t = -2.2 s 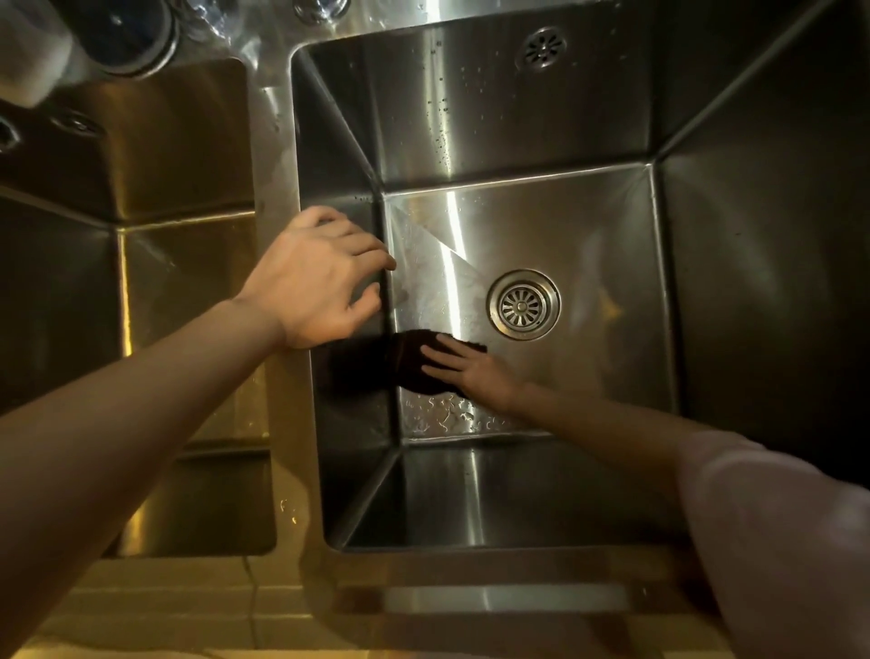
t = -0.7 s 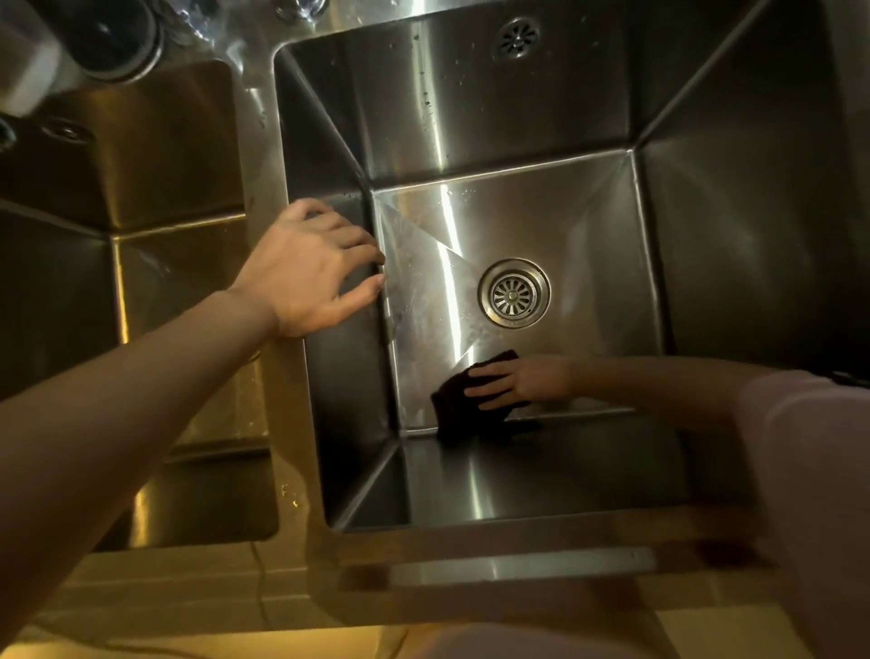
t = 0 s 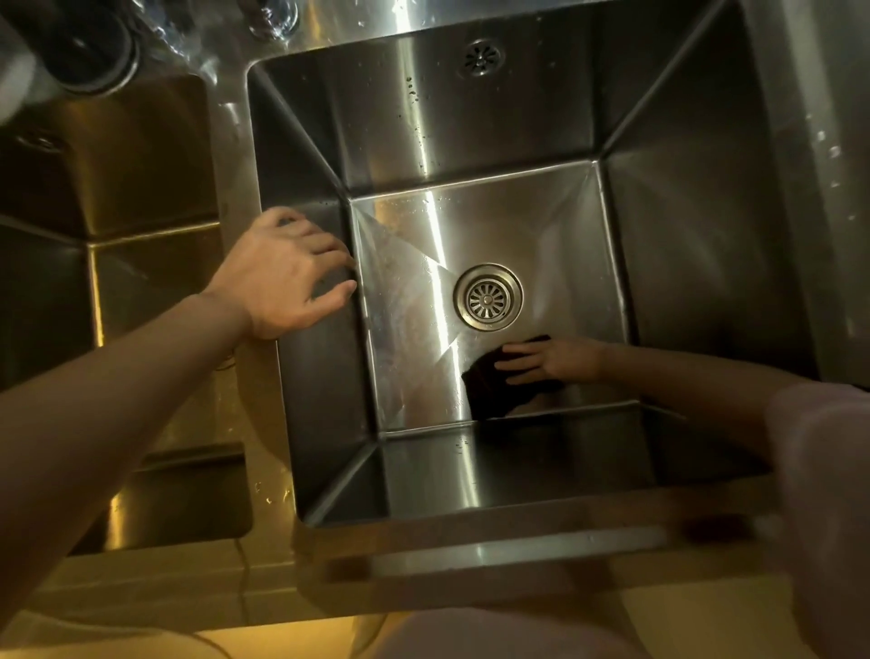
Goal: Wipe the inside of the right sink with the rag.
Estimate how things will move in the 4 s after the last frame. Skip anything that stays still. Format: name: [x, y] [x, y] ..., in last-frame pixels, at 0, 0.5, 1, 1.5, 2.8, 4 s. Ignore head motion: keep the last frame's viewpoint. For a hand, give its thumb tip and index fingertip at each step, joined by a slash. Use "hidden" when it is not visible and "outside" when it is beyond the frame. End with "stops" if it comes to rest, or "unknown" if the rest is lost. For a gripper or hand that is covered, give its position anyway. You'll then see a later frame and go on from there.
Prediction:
dark brown rag: [503, 379] [487, 374] [488, 373] [527, 381] [568, 376] [586, 302]
left hand: [355, 280]/[345, 261] [356, 279]/[343, 263] [354, 285]/[353, 266] [354, 287]/[372, 257] [354, 286]/[370, 250] [354, 285]/[365, 249]
right hand: [550, 374]/[511, 373] [505, 391]/[479, 358] [517, 350]/[551, 332] [491, 351]/[530, 355] [533, 343]/[568, 354] [541, 305]/[582, 282]

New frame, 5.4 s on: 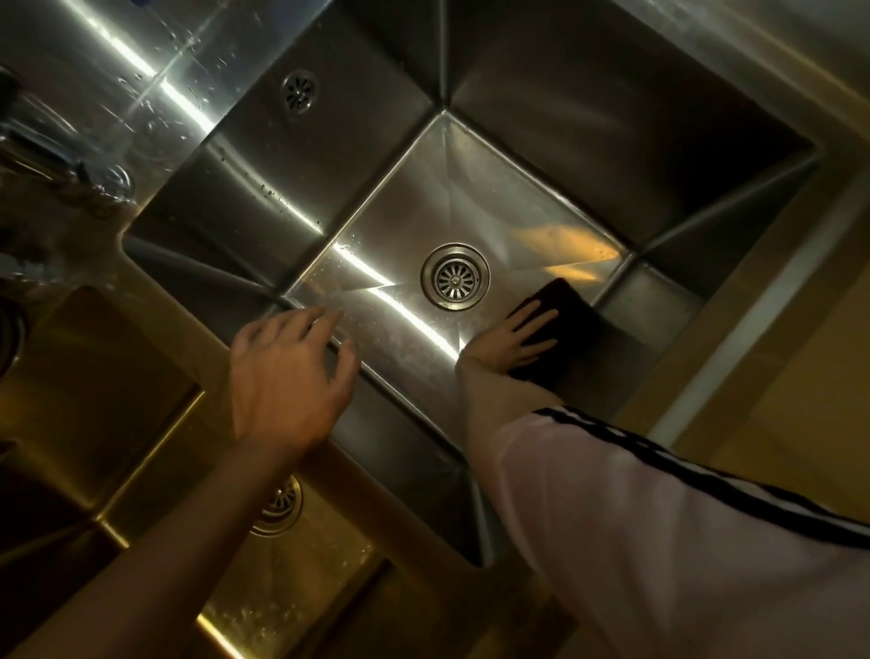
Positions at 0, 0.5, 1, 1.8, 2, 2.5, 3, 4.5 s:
dark brown rag: hidden [519, 312] [484, 287] [464, 170] [460, 152] [450, 154] [448, 166] [419, 72]
left hand: [351, 341]/[333, 312] [351, 340]/[335, 313] [349, 341]/[334, 311] [358, 338]/[339, 310] [352, 341]/[334, 303] [345, 341]/[329, 302] [350, 338]/[318, 277] [356, 339]/[319, 284]

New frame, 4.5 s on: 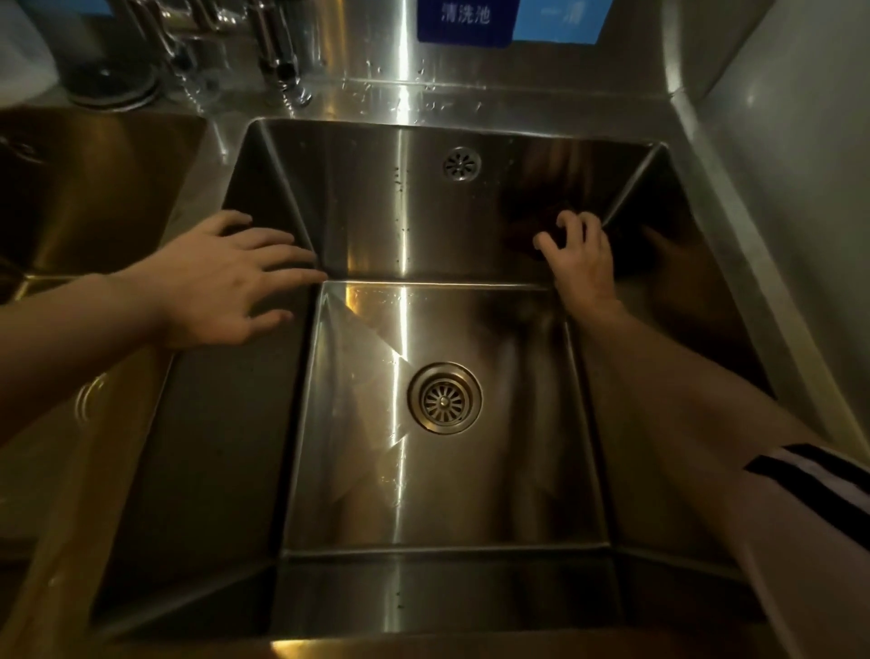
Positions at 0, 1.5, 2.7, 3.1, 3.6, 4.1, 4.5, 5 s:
dark brown rag: [560, 238] [522, 256] [458, 223] [452, 277] [430, 175] [417, 278] [390, 180] [364, 271]
left hand: [294, 309]/[332, 264] [300, 303]/[325, 273] [300, 304]/[332, 267] [295, 305]/[337, 266] [292, 317]/[333, 274] [295, 307]/[333, 272] [295, 310]/[332, 272] [292, 303]/[336, 247]
right hand: [568, 273]/[551, 238] [529, 286]/[511, 270] [476, 226]/[465, 232] [479, 303]/[450, 293] [465, 191]/[443, 184] [448, 303]/[413, 293] [422, 191]/[403, 189] [382, 277]/[369, 277]

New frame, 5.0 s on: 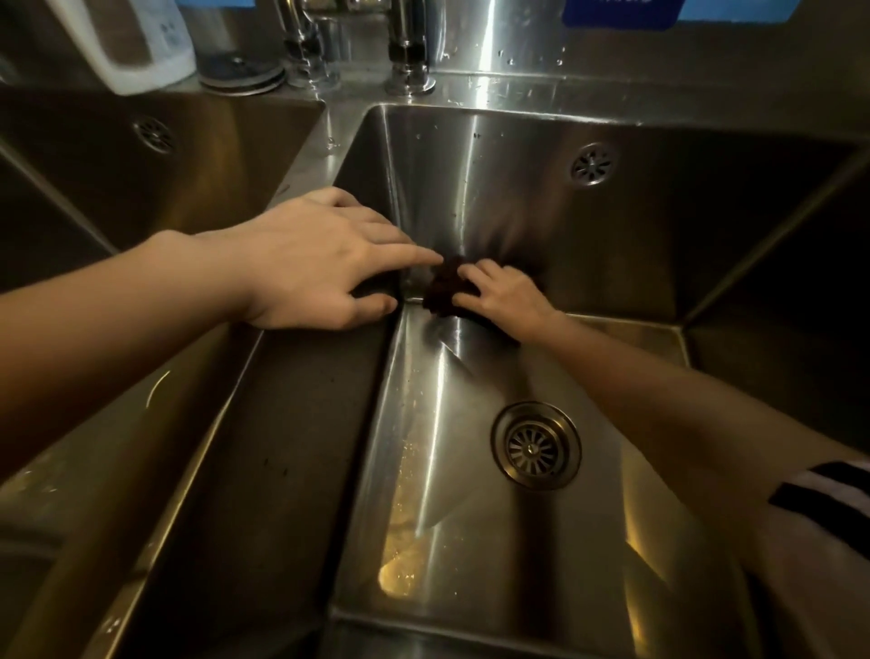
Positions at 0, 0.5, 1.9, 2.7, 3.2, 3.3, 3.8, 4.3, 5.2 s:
dark brown rag: [455, 288] [474, 183] [428, 213] [440, 123] [431, 290] [432, 297] [515, 130] [470, 294] [558, 288]
left hand: [401, 295]/[452, 241] [402, 297]/[451, 241] [400, 291]/[413, 288] [397, 293]/[413, 287] [396, 295]/[408, 293] [397, 292]/[409, 289] [399, 297]/[419, 285] [399, 292]/[414, 289] [396, 300]/[412, 293]
right hand: [474, 296]/[460, 296] [510, 206]/[491, 194] [446, 220]/[440, 216] [467, 148]/[451, 133] [441, 302]/[431, 299] [449, 310]/[440, 306] [543, 166]/[529, 158] [497, 319]/[478, 310] [582, 302]/[568, 296]

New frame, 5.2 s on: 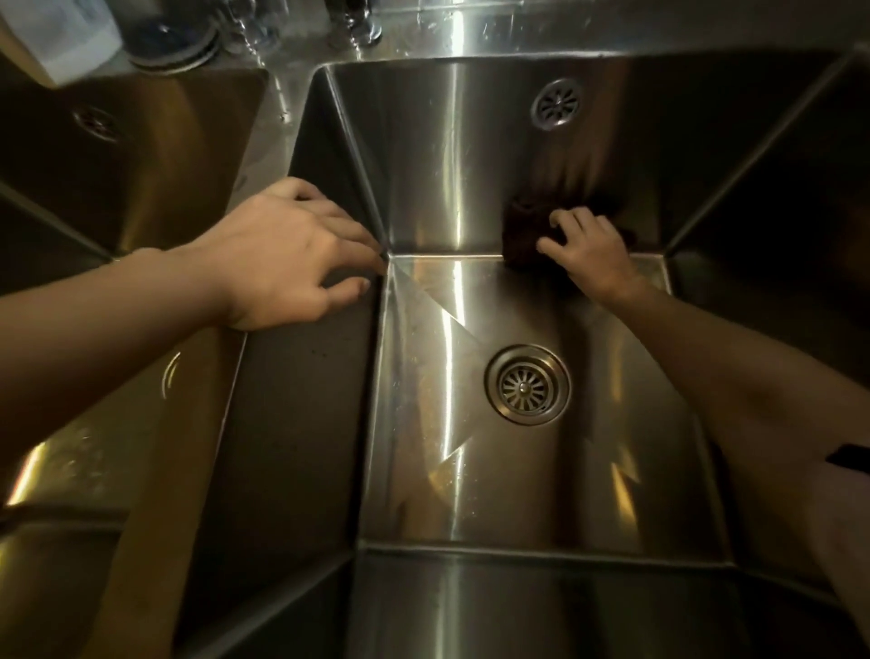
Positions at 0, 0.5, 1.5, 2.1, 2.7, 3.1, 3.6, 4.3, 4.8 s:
dark brown rag: [537, 231] [614, 150] [560, 237] [422, 256] [392, 282] [365, 220] [389, 269] [356, 284] [375, 303]
left hand: [368, 282]/[385, 267] [374, 282]/[389, 273] [371, 282]/[374, 275] [323, 397]/[330, 353] [322, 401]/[332, 374] [318, 403]/[336, 382] [323, 397]/[337, 384] [323, 403]/[332, 357] [330, 404]/[329, 359]
right hand: [562, 243]/[548, 238] [652, 179]/[631, 167] [591, 267]/[573, 254] [437, 272]/[421, 259] [395, 276]/[385, 262] [357, 193]/[353, 173] [392, 266]/[385, 254] [354, 286]/[346, 270] [377, 299]/[365, 284]

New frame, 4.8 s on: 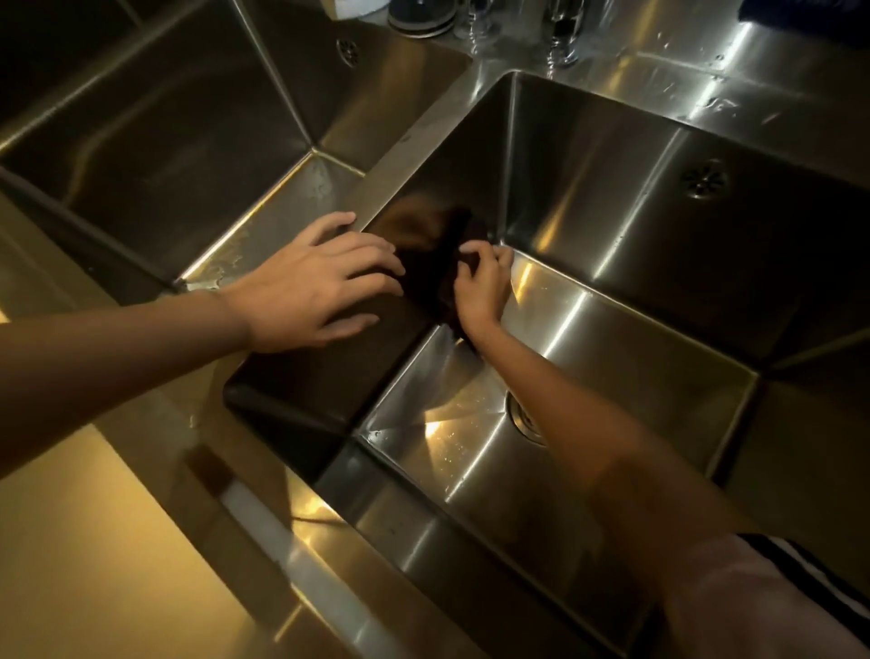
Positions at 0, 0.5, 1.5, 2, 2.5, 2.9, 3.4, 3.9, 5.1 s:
dark brown rag: [459, 272] [434, 264] [394, 300] [430, 315] [374, 343] [399, 361] [324, 373] [372, 416] [404, 464]
left hand: [376, 314]/[394, 287] [314, 354]/[330, 323] [271, 398]/[288, 370] [271, 393]/[289, 364] [258, 395]/[270, 360] [254, 386]/[267, 357] [255, 392]/[268, 329] [257, 398]/[272, 366] [251, 393]/[274, 352]
right hand: [463, 269]/[460, 253] [435, 260]/[436, 242] [401, 292]/[403, 277] [439, 309]/[437, 290] [372, 347]/[372, 326] [403, 368]/[396, 346] [322, 394]/[317, 367] [376, 423]/[364, 403] [387, 459]/[362, 425]

